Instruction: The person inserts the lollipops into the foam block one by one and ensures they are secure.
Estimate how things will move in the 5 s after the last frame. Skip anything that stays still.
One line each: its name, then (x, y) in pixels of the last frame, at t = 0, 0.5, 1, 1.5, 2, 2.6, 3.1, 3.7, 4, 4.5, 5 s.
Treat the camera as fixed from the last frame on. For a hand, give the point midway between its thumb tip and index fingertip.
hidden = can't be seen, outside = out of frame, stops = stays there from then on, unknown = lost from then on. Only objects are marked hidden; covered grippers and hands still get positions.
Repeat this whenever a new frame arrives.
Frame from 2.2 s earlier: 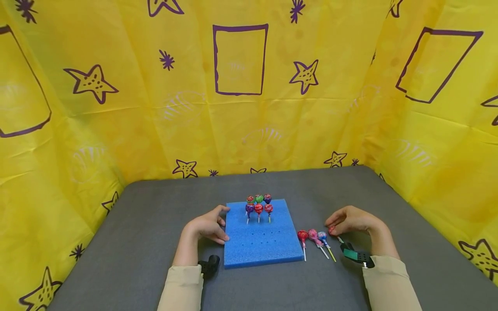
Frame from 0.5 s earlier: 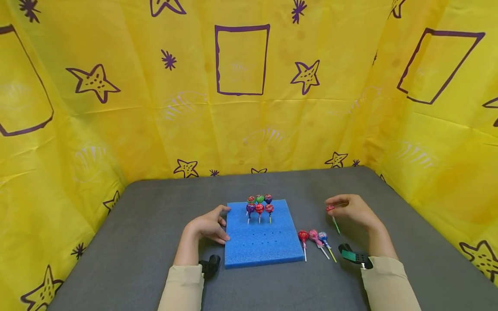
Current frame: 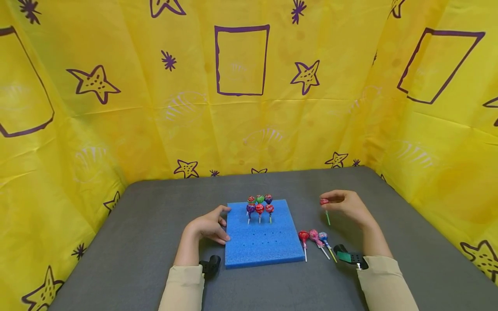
red lollipop with green stick: (325, 206) (319, 200) (308, 197) (293, 196) (283, 197) (269, 205) (261, 214) (257, 220) (256, 222) stops
right hand: (320, 203) (315, 198) (305, 195) (290, 194) (280, 194) (265, 203) (257, 212) (251, 219) (250, 221) (250, 222) (253, 219)

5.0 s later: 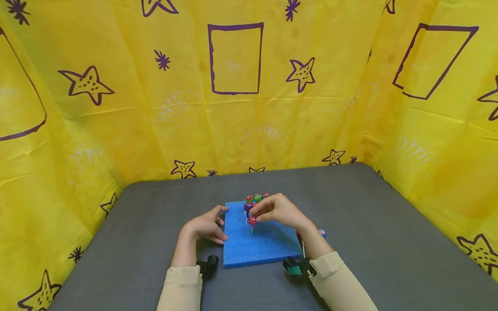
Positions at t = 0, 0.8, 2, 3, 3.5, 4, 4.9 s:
blue and white lollipop with yellow stick: (323, 233) (323, 233) (323, 233) (323, 237) (323, 235) (325, 219) (312, 197)
right hand: (250, 218) (280, 213) (319, 230) (317, 236) (317, 233) (320, 217) (309, 193)

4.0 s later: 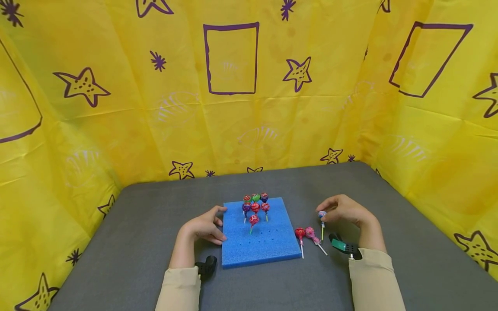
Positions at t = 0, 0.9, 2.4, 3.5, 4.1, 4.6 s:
blue and white lollipop with yellow stick: (322, 219) (309, 196) (279, 203) (266, 217) (264, 220) (263, 221)
right hand: (318, 216) (307, 192) (276, 200) (262, 215) (260, 219) (259, 221)

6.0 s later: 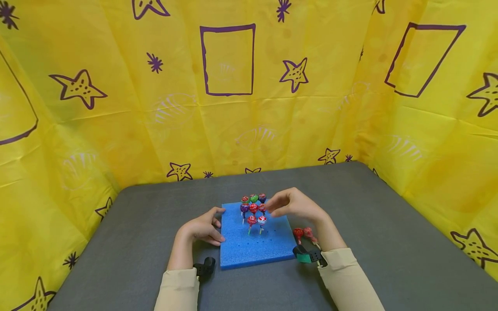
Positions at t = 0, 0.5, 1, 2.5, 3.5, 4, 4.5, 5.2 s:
pink lollipop with white stick: (310, 235) (310, 235) (310, 235) (310, 236) (311, 234) (311, 227) (302, 216) (291, 210)
right hand: (266, 213) (280, 214) (294, 220) (303, 233) (304, 231) (304, 224) (297, 212) (286, 207)

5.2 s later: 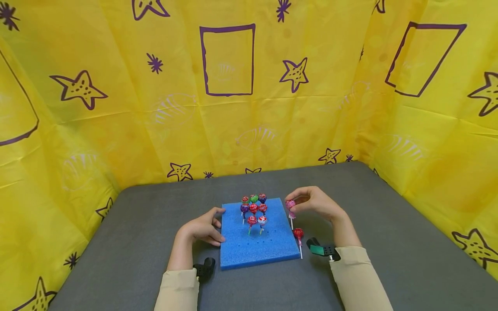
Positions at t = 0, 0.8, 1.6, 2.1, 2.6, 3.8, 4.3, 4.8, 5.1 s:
pink lollipop with white stick: (291, 210) (279, 209) (271, 213) (271, 216) (269, 218) stops
right hand: (286, 207) (275, 207) (267, 210) (266, 214) (264, 216) (263, 220) (264, 219) (267, 218) (273, 216)

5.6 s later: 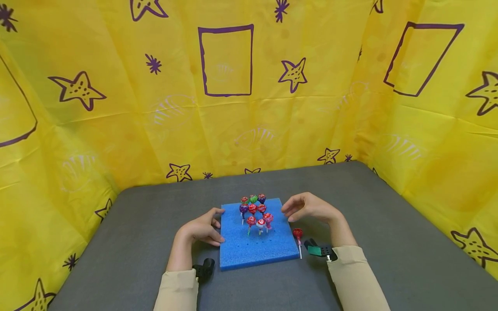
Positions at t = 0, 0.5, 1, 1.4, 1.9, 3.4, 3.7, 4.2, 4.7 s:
red lollipop with white stick: (298, 238) (298, 238) (298, 238) (297, 238) (298, 237) (295, 225) (291, 220) (284, 214) (281, 213)
right hand: (283, 217) (292, 222) (294, 228) (294, 231) (294, 234) (293, 224) (290, 217) (281, 211) (278, 212)

